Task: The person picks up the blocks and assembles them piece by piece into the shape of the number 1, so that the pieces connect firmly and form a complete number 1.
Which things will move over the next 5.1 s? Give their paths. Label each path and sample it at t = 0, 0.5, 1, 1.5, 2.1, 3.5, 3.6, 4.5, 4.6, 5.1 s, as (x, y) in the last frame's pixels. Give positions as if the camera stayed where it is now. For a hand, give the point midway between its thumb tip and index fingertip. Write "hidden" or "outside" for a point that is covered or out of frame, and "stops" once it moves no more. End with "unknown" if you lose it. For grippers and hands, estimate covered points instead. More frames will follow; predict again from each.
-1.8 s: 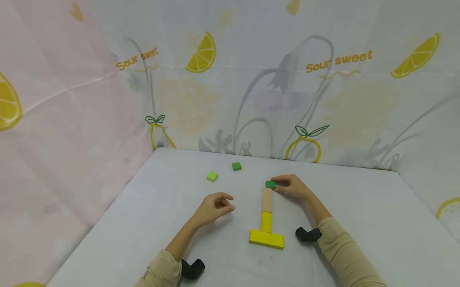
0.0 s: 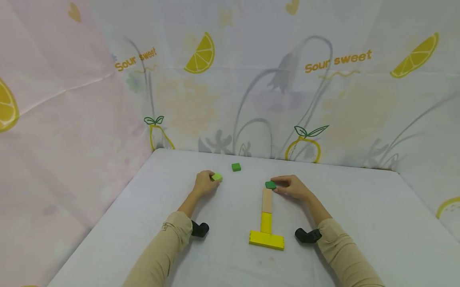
light green square block: (217, 177) (236, 177) (249, 179) (254, 181) (258, 182) (262, 183) stops
left hand: (213, 180) (232, 178) (244, 182) (250, 182) (254, 184) (256, 185) stops

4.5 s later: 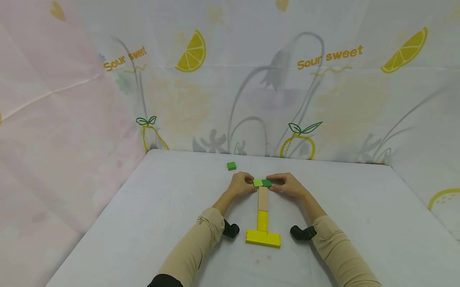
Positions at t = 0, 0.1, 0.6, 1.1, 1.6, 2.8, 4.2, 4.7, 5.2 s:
green square block: (231, 166) (231, 166) (231, 166) (231, 166) (231, 166) (233, 166) (241, 172) (241, 173) (243, 178)
left hand: (252, 185) (251, 185) (251, 186) (249, 183) (234, 174) (228, 168) (238, 173) (237, 176) (239, 180)

